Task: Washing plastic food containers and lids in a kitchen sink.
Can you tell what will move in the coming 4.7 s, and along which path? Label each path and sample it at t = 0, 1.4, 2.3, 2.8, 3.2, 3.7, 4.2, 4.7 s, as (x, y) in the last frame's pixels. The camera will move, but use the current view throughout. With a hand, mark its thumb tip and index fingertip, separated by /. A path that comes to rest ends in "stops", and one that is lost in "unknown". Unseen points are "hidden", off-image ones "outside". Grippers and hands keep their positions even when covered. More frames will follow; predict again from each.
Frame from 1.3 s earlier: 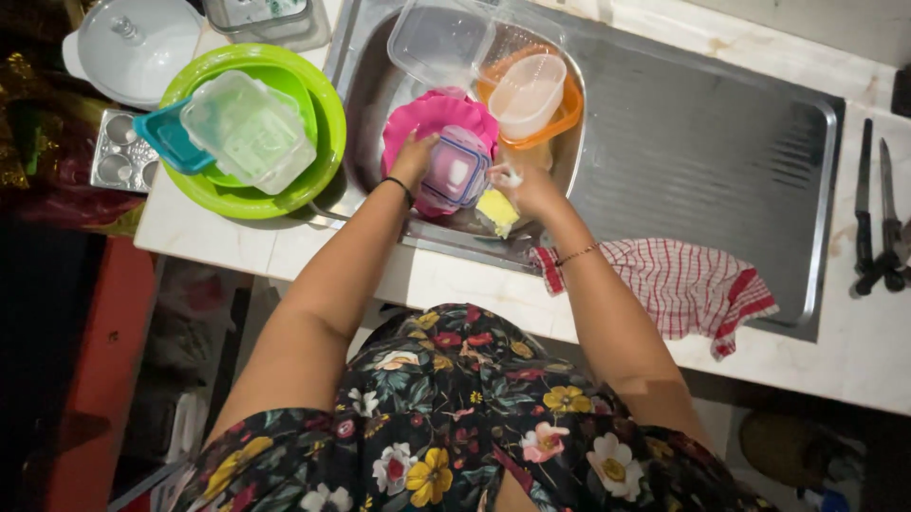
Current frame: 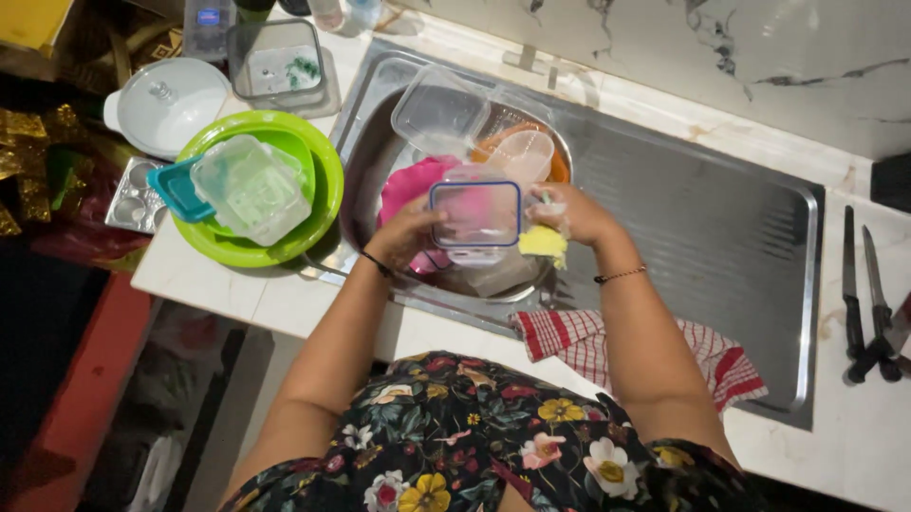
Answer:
clear lid with blue seal: (475, 215) (441, 183) (448, 218) (451, 208) (452, 193) (447, 185) (439, 177) (440, 180)
yellow and green sponge: (542, 242) (453, 165) (429, 174) (461, 159) (459, 185) (458, 212) (439, 223) (456, 211)
left hand: (442, 212)/(452, 192) (415, 196)/(421, 171) (435, 209)/(447, 190) (424, 203)/(439, 187) (410, 193)/(435, 185) (416, 190)/(418, 159) (420, 200)/(414, 169) (423, 205)/(418, 175)
right hand: (530, 214)/(524, 205) (458, 201)/(452, 181) (448, 196)/(434, 171) (466, 190)/(456, 161) (462, 211)/(455, 190) (464, 235)/(455, 227) (452, 239)/(443, 226) (473, 224)/(467, 204)

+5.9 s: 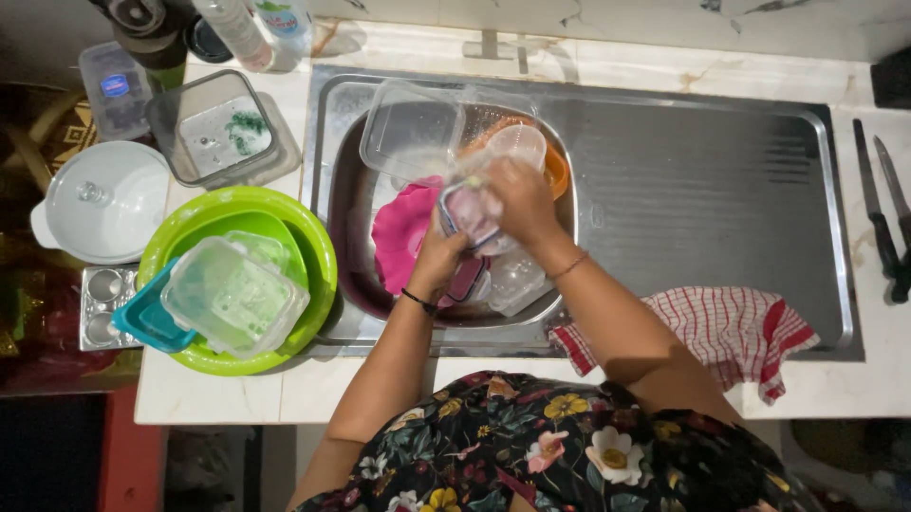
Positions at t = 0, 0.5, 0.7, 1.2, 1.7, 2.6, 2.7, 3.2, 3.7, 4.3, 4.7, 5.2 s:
clear lid with blue seal: (473, 212) (472, 212) (496, 202) (473, 200) (492, 224) (484, 204) (475, 205) (477, 187) (471, 178) (473, 198) (481, 207) (452, 185)
yellow and green sponge: (475, 182) (481, 168) (446, 215) (466, 211) (520, 217) (507, 174) (479, 202) (467, 199) (453, 203) (488, 147) (496, 138) (470, 165)
left hand: (469, 231)/(459, 190) (471, 235)/(465, 193) (466, 235)/(460, 194) (458, 227)/(449, 187) (466, 237)/(462, 225) (465, 232)/(452, 180) (467, 233)/(453, 180) (458, 219)/(437, 178) (454, 219)/(429, 176) (468, 226)/(449, 183) (468, 232)/(453, 187) (442, 222)/(412, 174)
right hand: (486, 191)/(483, 176) (469, 191)/(456, 165) (452, 228)/(437, 194) (461, 263)/(448, 213) (515, 237)/(513, 216) (499, 168)/(518, 166) (477, 187)/(495, 180) (483, 201)/(481, 179) (477, 235)/(452, 215) (487, 183)/(477, 149) (493, 161)/(486, 138) (486, 208)/(463, 182)

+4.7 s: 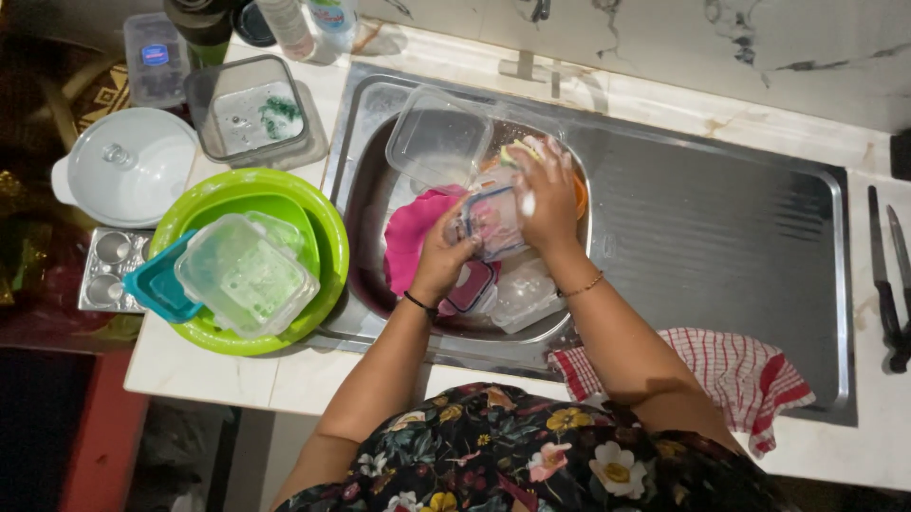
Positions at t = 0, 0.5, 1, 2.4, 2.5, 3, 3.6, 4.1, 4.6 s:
clear lid with blue seal: (492, 219) (469, 194) (487, 188) (450, 47) (446, 44) (431, 46) stops
yellow and green sponge: (518, 154) (489, 177) (450, 204) (542, 206) (542, 204) (545, 208) (543, 210) (561, 175) (545, 24)
clear rectangular plastic lid: (438, 137) (438, 137) (438, 137) (438, 137) (438, 137) (438, 137) (437, 131) (434, 144) (441, 157)
left hand: (477, 242)/(469, 196) (455, 228)/(432, 177) (460, 233)/(441, 180) (431, 67)/(444, 49) (413, 66)/(421, 34) (394, 39)/(394, 31) (426, 150)/(401, 146) (419, 151)/(405, 140) (433, 159)/(414, 146)
right hand: (512, 176)/(508, 152) (499, 220)/(480, 192) (463, 247)/(444, 224) (562, 212)/(550, 191) (563, 210)/(550, 189) (564, 214)/(553, 192) (565, 213)/(552, 191) (573, 126)/(566, 134) outside

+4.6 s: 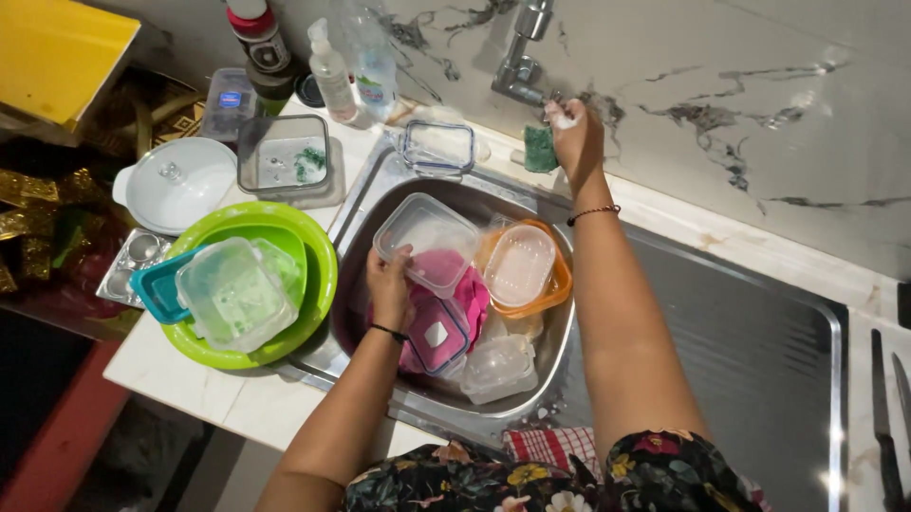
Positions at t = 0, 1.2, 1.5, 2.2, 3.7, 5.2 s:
yellow and green sponge: (539, 148) (535, 158) (545, 143) (583, 220) hidden (491, 306)
clear rectangular plastic lid: (427, 243) (439, 241) (441, 240) (412, 235) (464, 308) (465, 305)
left hand: (407, 252)/(393, 236) (411, 255)/(400, 232) (407, 256)/(399, 236) (383, 254)/(382, 236) (418, 303)/(440, 288) (418, 292)/(437, 271)
right hand: (550, 103)/(559, 120) (540, 116)/(558, 101) (541, 97)/(551, 93) (613, 204)/(585, 200) (472, 332)/(467, 305) (472, 328)/(479, 297)

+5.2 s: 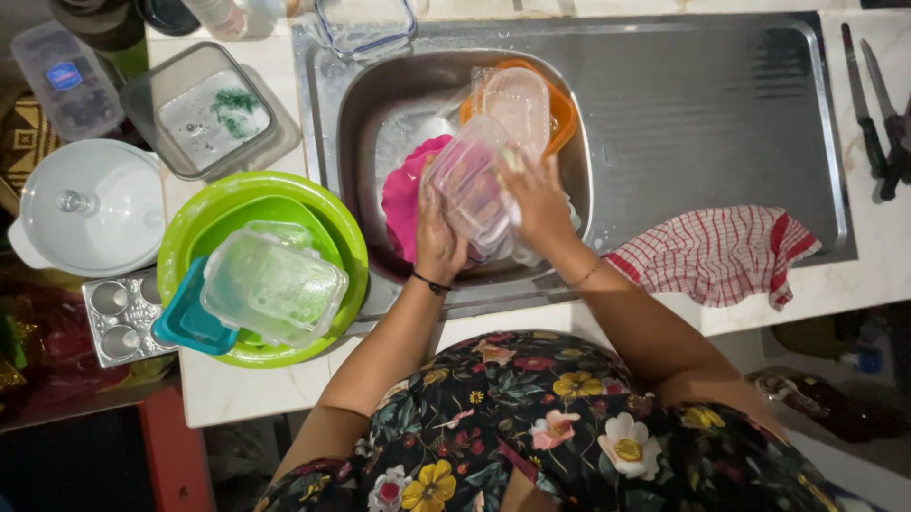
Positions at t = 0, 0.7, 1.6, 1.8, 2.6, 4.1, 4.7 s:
yellow and green sponge: (511, 162) (483, 144) (489, 160) (476, 195) (574, 168) (487, 199) (476, 160)
clear rectangular plastic lid: (474, 182) (475, 194) (477, 173) (487, 172) (518, 191) (481, 170) (486, 205)
left hand: (432, 183)/(438, 153) (441, 184)/(451, 156) (433, 182)/(439, 152) (433, 183)/(442, 158) (459, 188)/(474, 165) (417, 183)/(436, 152) (438, 189)/(456, 161)
right hand: (501, 194)/(494, 159) (493, 171)/(485, 140) (488, 193)/(487, 151) (487, 224)/(463, 189) (548, 193)/(556, 177) (497, 218)/(483, 190) (488, 174)/(482, 145)

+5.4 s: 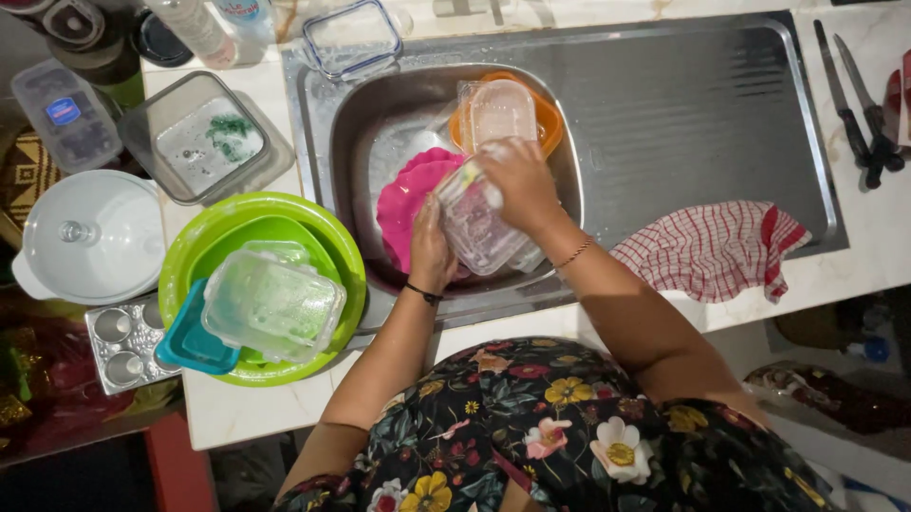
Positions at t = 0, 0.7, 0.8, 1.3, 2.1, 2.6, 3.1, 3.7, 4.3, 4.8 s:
yellow and green sponge: (470, 171) (466, 172) (494, 152) (529, 191) (456, 240) (443, 233) (466, 202) (526, 173) (535, 200) (537, 202)
clear rectangular plastic lid: (484, 216) (485, 218) (487, 217) (466, 195) (480, 197) (470, 182) (492, 198) (447, 196) (232, 266) (247, 256)
left hand: (434, 197)/(453, 183) (430, 194)/(450, 179) (429, 195)/(449, 176) (401, 193)/(423, 168) (409, 195)/(433, 177) (416, 197)/(419, 176) (433, 203)/(453, 187) (405, 230)/(406, 185) (229, 203)/(229, 163) (264, 203)/(273, 175)
right hand: (492, 188)/(473, 159) (497, 178)/(476, 155) (511, 162)/(500, 141) (522, 193)/(530, 182) (466, 250)/(465, 232) (458, 244)/(449, 225) (471, 225)/(458, 196) (531, 181)/(520, 153) (539, 204)/(530, 181) (539, 207)/(531, 184)

